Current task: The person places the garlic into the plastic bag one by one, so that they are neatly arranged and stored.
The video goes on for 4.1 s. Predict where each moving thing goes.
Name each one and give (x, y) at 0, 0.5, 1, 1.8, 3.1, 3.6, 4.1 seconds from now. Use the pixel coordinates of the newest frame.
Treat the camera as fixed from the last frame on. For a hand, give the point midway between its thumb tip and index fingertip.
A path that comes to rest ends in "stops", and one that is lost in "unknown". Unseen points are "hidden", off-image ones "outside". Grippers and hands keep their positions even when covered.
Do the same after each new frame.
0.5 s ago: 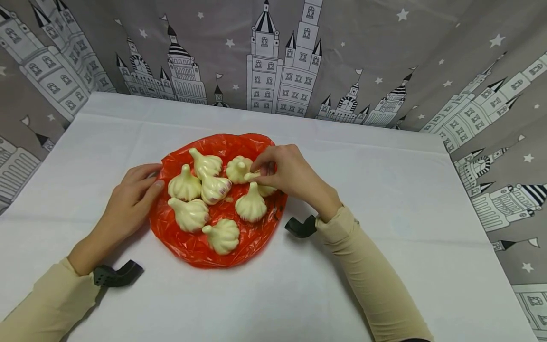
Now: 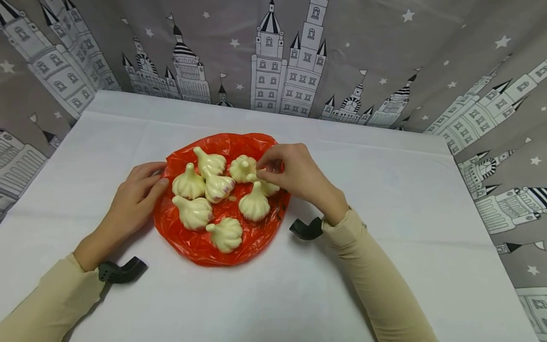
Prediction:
right hand: (247, 173) (240, 184) (228, 191) (203, 173) (200, 176) (222, 155) (263, 153)

